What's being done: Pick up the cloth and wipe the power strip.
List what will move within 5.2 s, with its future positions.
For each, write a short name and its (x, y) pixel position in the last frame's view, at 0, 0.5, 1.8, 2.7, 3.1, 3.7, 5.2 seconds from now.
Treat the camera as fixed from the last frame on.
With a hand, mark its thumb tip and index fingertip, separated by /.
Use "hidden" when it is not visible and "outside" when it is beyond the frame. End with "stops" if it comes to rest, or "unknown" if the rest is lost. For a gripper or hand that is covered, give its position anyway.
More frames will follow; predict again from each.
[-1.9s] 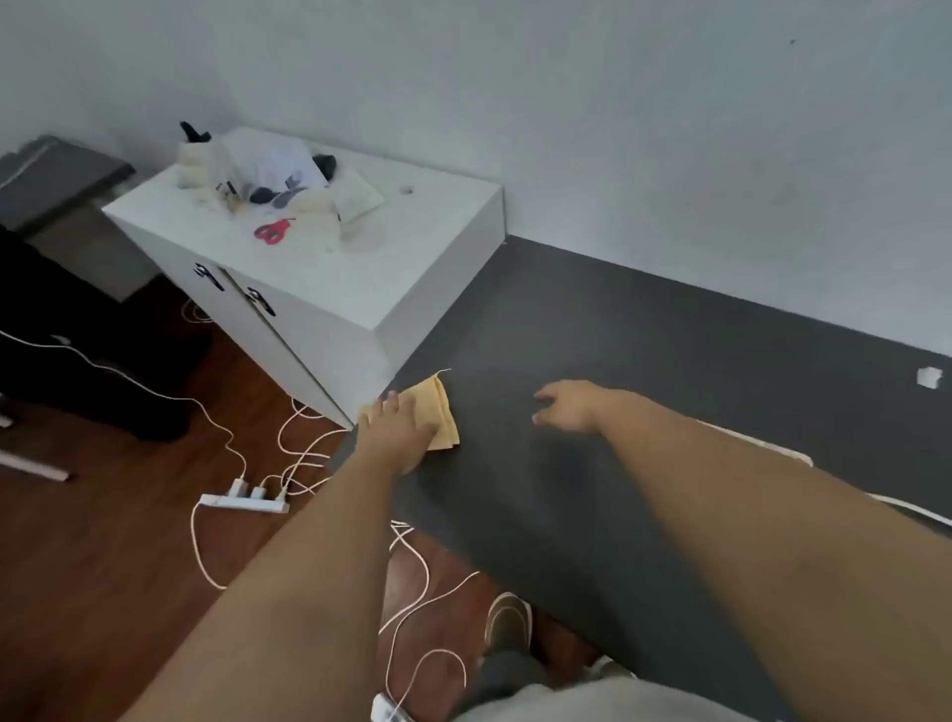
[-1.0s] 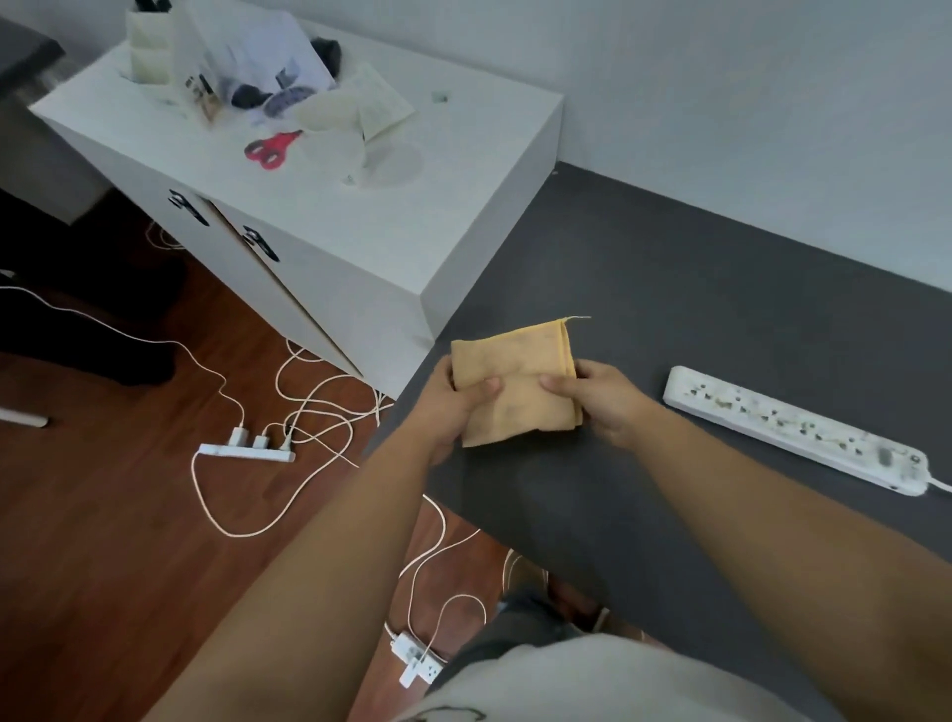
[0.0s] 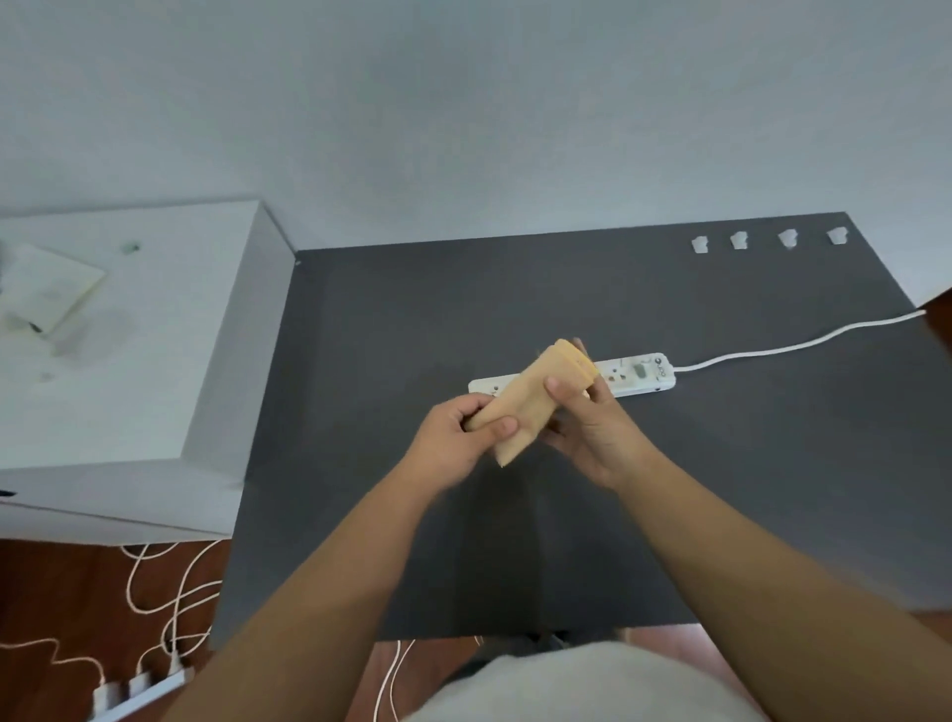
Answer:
yellow cloth: (533, 397) (572, 366) (528, 371) (547, 390) (556, 379) (541, 396) (567, 377)
white power strip with cable: (602, 378) (602, 378) (572, 393) (572, 395) (572, 393) (576, 392) (571, 399)
left hand: (515, 425)/(514, 418) (543, 422)/(532, 412) (482, 425)/(467, 367) (481, 423)/(475, 376) (482, 423)/(475, 377) (483, 423)/(475, 376) (491, 420)/(484, 374)
right hand: (543, 379)/(562, 343) (582, 330)/(578, 323) (523, 366)/(510, 364) (553, 385)/(538, 383) (561, 376)/(545, 377) (547, 396)/(532, 388) (562, 376)/(562, 380)

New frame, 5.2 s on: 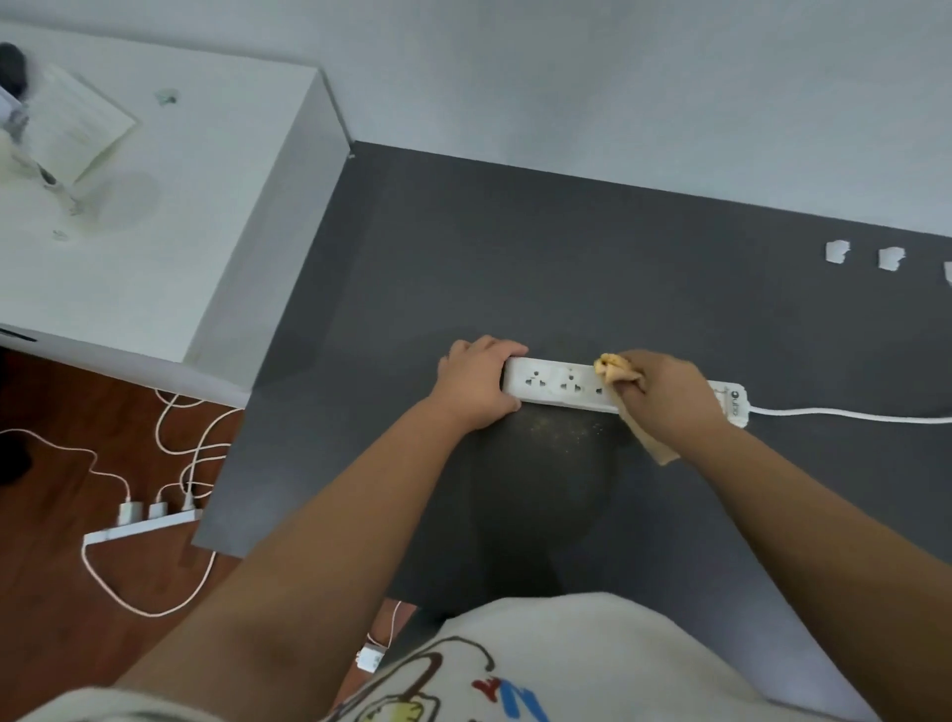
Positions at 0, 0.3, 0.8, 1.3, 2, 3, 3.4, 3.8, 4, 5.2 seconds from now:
yellow cloth: (619, 378) (651, 381) (662, 397) (675, 423) (707, 418) (699, 378) (730, 397) (747, 396) (749, 439) (751, 443)
white power strip with cable: (613, 390) (625, 395) (625, 393) (627, 394) (642, 396) (636, 395) (630, 392) stops
left hand: (519, 400)/(524, 346) (587, 407)/(600, 357) (587, 401)/(599, 354) (587, 401)/(600, 354) (585, 402)/(598, 355) (585, 404)/(598, 356) (659, 409)/(687, 369) stops
right hand: (613, 376)/(612, 378) (654, 375)/(645, 375) (662, 392)/(651, 387) (679, 421)/(659, 416) (718, 423)/(707, 431) (708, 384)/(695, 368) (741, 403)/(729, 395) (766, 399)/(750, 401) (762, 437)/(750, 446) (752, 447)/(744, 440)

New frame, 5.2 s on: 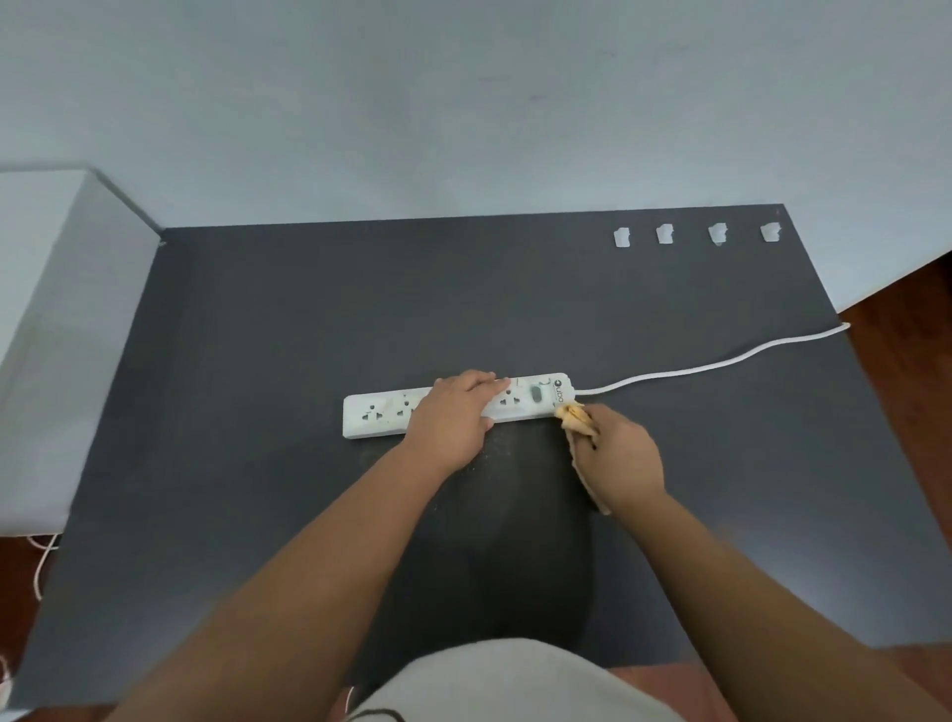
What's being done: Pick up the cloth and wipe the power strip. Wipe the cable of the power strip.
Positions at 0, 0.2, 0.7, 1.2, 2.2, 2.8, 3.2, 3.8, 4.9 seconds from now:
yellow cloth: (576, 423) (535, 426) (544, 371) (566, 372) (536, 383) (499, 412) (623, 408) (575, 379) (718, 368)
left hand: (486, 413)/(504, 370) (485, 413)/(501, 372) (483, 414)/(501, 372) (483, 414)/(500, 372) (485, 415)/(482, 368) (479, 418)/(483, 370) (474, 423)/(482, 366) (570, 410)/(550, 381) (567, 411)/(554, 362)
right hand: (576, 426)/(571, 422) (541, 440)/(532, 413) (552, 376)/(557, 385) (570, 364)/(581, 387) (543, 386)/(537, 384) (514, 417)/(510, 415) (624, 375)/(620, 394) (579, 380)/(582, 383) (706, 354)/(725, 376)

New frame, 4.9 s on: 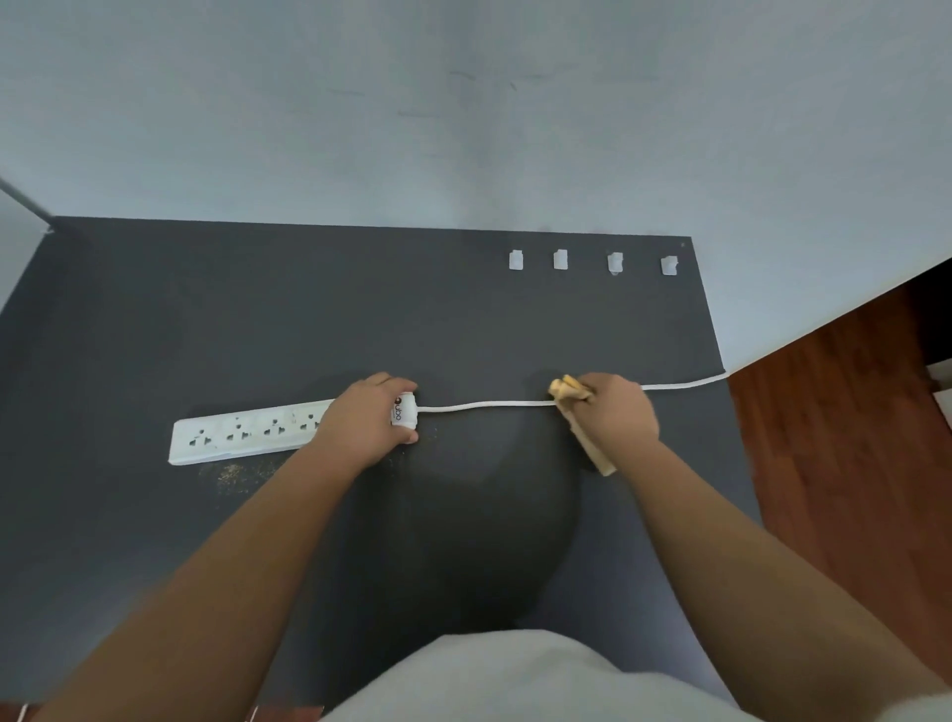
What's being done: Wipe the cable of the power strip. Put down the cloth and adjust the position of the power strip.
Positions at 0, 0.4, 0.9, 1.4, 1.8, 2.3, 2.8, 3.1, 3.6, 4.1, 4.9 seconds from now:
yellow cloth: (574, 403) (594, 400) (664, 394) (710, 399) (748, 389) (625, 377) (700, 386) (601, 388) (626, 448) (493, 429) (117, 493)
left hand: (416, 436)/(415, 384) (513, 426)/(522, 389) (546, 399)/(549, 400) (546, 397)/(550, 399) (544, 396)/(548, 400) (546, 396)/(551, 399) (543, 397)/(551, 401) (541, 396)/(551, 400) (534, 414)/(535, 415) (520, 448)/(486, 388) (113, 484)/(161, 466)
right hand: (564, 388)/(581, 413) (591, 388)/(598, 406) (664, 388)/(661, 393) (711, 386)/(699, 382) (744, 371)/(737, 377) (632, 382)/(616, 381) (704, 379)/(699, 389) (612, 396)/(601, 398) (630, 408)/(610, 406) (503, 404)/(484, 359) (151, 523)/(144, 412)

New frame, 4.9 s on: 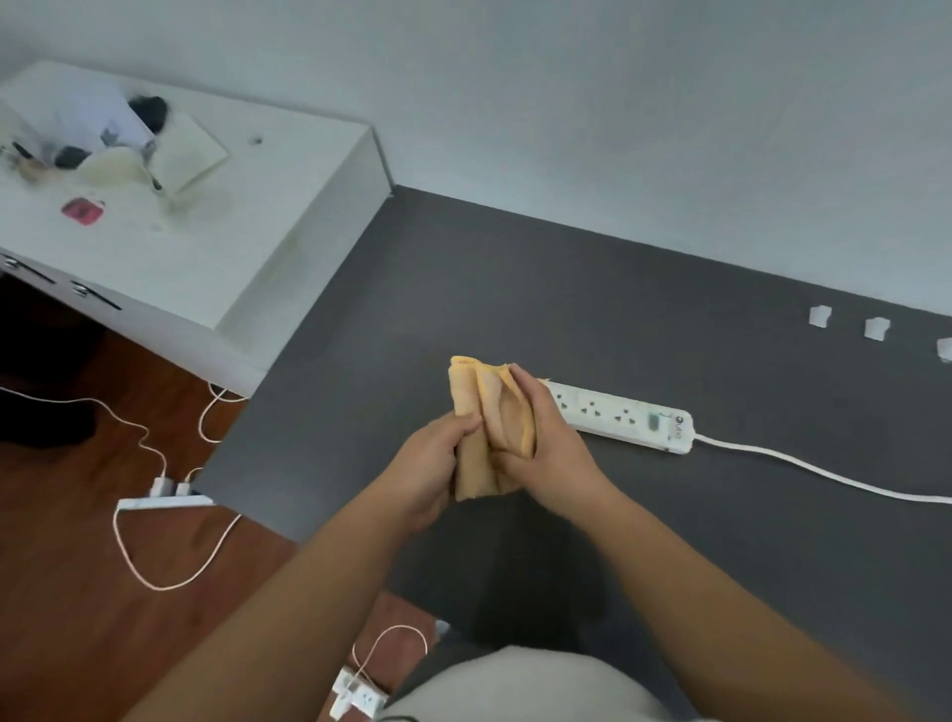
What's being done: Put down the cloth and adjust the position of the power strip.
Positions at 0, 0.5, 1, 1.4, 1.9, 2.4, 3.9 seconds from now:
yellow cloth: (488, 426) (351, 397) (282, 433) (297, 463) (285, 461) (281, 441) hidden
white power strip with cable: (607, 417) (607, 417) (607, 417) (607, 417) (607, 417) (578, 409) (618, 256)
left hand: (476, 416)/(502, 413) (319, 385)/(342, 386) (257, 411)/(271, 385) (260, 459)/(277, 443) (316, 464)/(321, 422) (464, 406)/(475, 358) (536, 259)/(548, 221)
right hand: (494, 459)/(509, 365) (367, 381)/(370, 385) (302, 441)/(333, 376) (347, 469)/(345, 425) (407, 446)/(402, 434) (618, 425)/(613, 409) (821, 289)/(825, 281)

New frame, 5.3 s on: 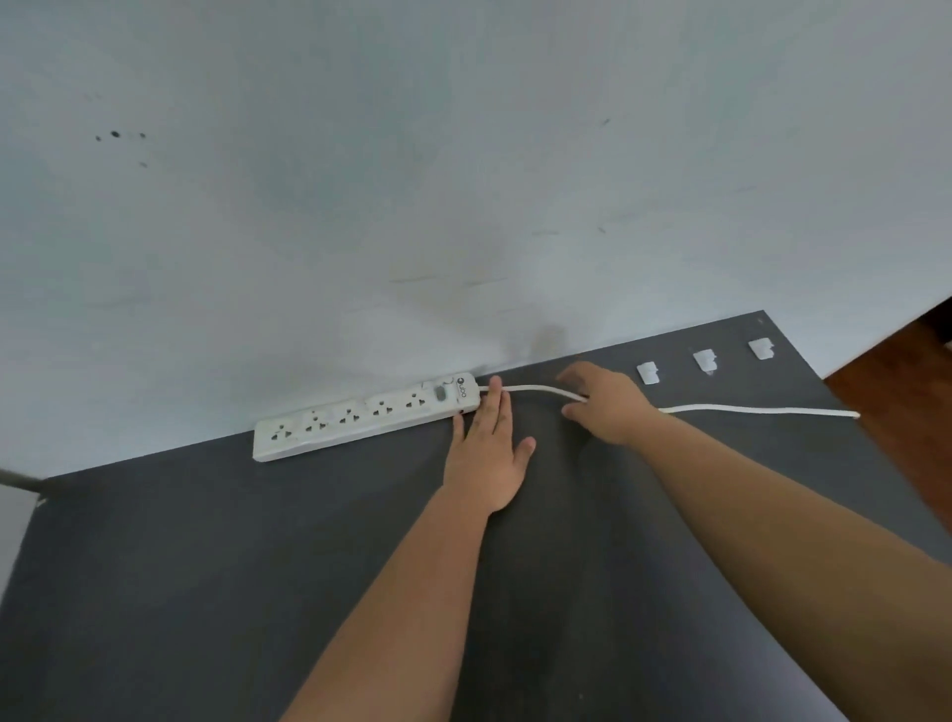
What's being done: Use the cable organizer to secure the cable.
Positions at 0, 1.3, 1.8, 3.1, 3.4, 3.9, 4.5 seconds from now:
white power strip with cable: (367, 415) (387, 412) (394, 411) (404, 416) (413, 414) (430, 411) (437, 411)
left hand: (528, 438)/(502, 389) (605, 367)/(603, 376) (607, 385)/(598, 358) (642, 365)/(640, 367) (643, 371)/(640, 345) (711, 355)/(706, 356) (701, 343)/(700, 348)
right hand: (565, 407)/(561, 382) (648, 383)/(640, 386) (687, 389)/(693, 380) (693, 358)/(689, 358) (725, 373)/(726, 352) (753, 366)/(741, 366) (756, 362)/(738, 362)

